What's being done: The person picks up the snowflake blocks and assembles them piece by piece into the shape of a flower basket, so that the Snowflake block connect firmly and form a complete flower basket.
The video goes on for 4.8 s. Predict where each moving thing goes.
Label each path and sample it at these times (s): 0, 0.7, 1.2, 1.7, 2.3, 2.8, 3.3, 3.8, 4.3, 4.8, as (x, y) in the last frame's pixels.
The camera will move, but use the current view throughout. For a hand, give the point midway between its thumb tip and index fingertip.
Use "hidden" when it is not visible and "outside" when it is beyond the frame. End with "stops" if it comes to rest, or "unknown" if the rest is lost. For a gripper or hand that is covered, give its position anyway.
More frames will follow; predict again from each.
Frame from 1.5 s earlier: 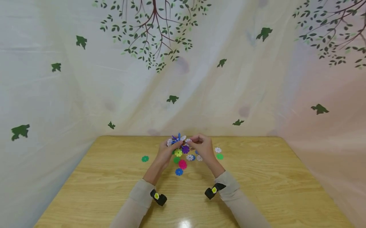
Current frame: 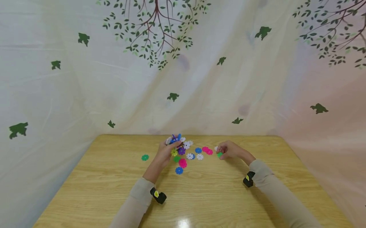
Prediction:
light green snowflake block: (220, 155) (211, 155) (196, 142) (189, 138) (188, 139) (187, 137) (189, 136) (187, 141) stops
right hand: (220, 156) (210, 154) (196, 140) (189, 136) (189, 137) (189, 137) (192, 136) (198, 139) (216, 145) (216, 148)

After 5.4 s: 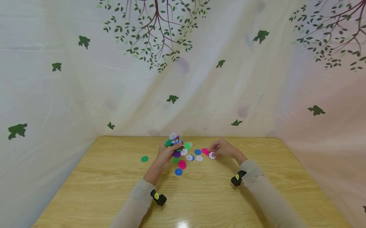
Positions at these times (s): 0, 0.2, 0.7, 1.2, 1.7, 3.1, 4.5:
light green snowflake block: (188, 146) (189, 147) (189, 148) (189, 148) (188, 150) (183, 151) (182, 153)
white snowflake block: (212, 155) (205, 150) (190, 140) (189, 140) (188, 142) (186, 145) (186, 146)
right hand: (211, 153) (205, 148) (191, 138) (190, 137) (188, 140) (188, 141) (207, 152)

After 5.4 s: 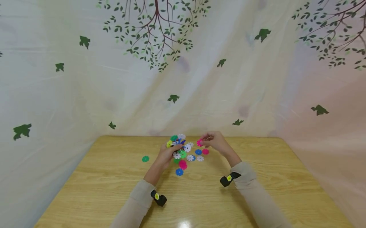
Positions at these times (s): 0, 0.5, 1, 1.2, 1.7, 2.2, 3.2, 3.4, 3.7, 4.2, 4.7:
multicolored snowflake block basket: (180, 146) (180, 147) (180, 146) (180, 146) (180, 147) (180, 147) (180, 142) (180, 142) (183, 142) (184, 139) (181, 143)
light green snowflake block: (184, 155) (184, 154) (184, 154) (184, 153) (183, 155) (183, 155) (186, 151) (187, 151) (189, 142) (192, 135) (189, 139)
pink snowflake block: (200, 143) (190, 139) (188, 139) (188, 140) (187, 142) (187, 141) (190, 137) (191, 136) (190, 141) (189, 148) (183, 153)
left hand: (182, 143) (183, 143) (182, 142) (182, 142) (183, 143) (182, 142) (183, 141) (183, 142) (183, 136) stops
right hand: (201, 141) (191, 138) (190, 138) (190, 138) (188, 140) (189, 140) (184, 150) (185, 150) (185, 145) (190, 138) (190, 143)

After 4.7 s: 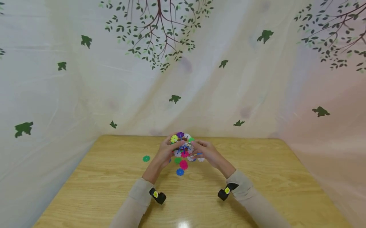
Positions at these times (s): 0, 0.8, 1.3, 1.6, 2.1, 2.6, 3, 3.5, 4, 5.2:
multicolored snowflake block basket: (182, 144) (181, 146) (182, 147) (182, 148) (183, 149) (183, 149) (183, 149) (183, 151) (183, 150) (184, 152)
light green snowflake block: (190, 140) (190, 142) (191, 144) (192, 145) (193, 146) (192, 146) (192, 147) (191, 149) (191, 148) (192, 145)
pink snowflake block: (185, 155) (183, 155) (183, 157) (184, 158) (184, 159) (184, 159) (184, 160) (183, 161) (183, 161) (192, 159)
white snowflake block: (201, 159) (201, 159) (200, 159) (202, 160) (200, 150) (194, 138) (192, 140) (191, 143) (189, 142) hidden
left hand: (183, 137) (182, 138) (183, 138) (184, 140) (185, 142) (185, 141) (185, 142) (186, 143) (185, 143) (187, 146)
right hand: (192, 144) (200, 154) (201, 159) (203, 160) (200, 148) (195, 135) (192, 138) (193, 140) (190, 140) (201, 143)

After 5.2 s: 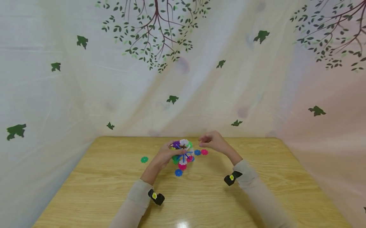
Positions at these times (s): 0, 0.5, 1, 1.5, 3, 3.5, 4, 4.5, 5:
pink snowflake block: (190, 159) (190, 157) (189, 156) (189, 157) (188, 154) (188, 155) (192, 155) (187, 148) (187, 146)
pink snowflake block: (204, 152) (204, 152) (206, 155) (208, 156) (187, 140) (187, 142) (181, 147) (177, 143) (176, 143)
right hand: (199, 143) (205, 151) (206, 157) (204, 154) (187, 137) (187, 139) (182, 143) (194, 137) (197, 151)

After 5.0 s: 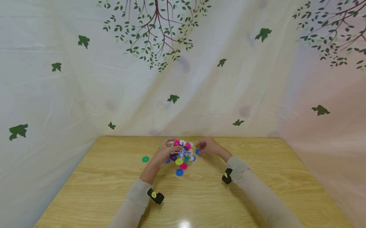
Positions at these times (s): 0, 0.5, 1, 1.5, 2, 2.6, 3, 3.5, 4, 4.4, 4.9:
blue snowflake block: (198, 151) (198, 154) (200, 156) (193, 142) (187, 140) (185, 142) (183, 144) (184, 145) (185, 143) stops
right hand: (198, 151) (198, 155) (200, 156) (194, 141) (188, 138) (186, 140) (185, 141) (186, 142) (188, 142) stops

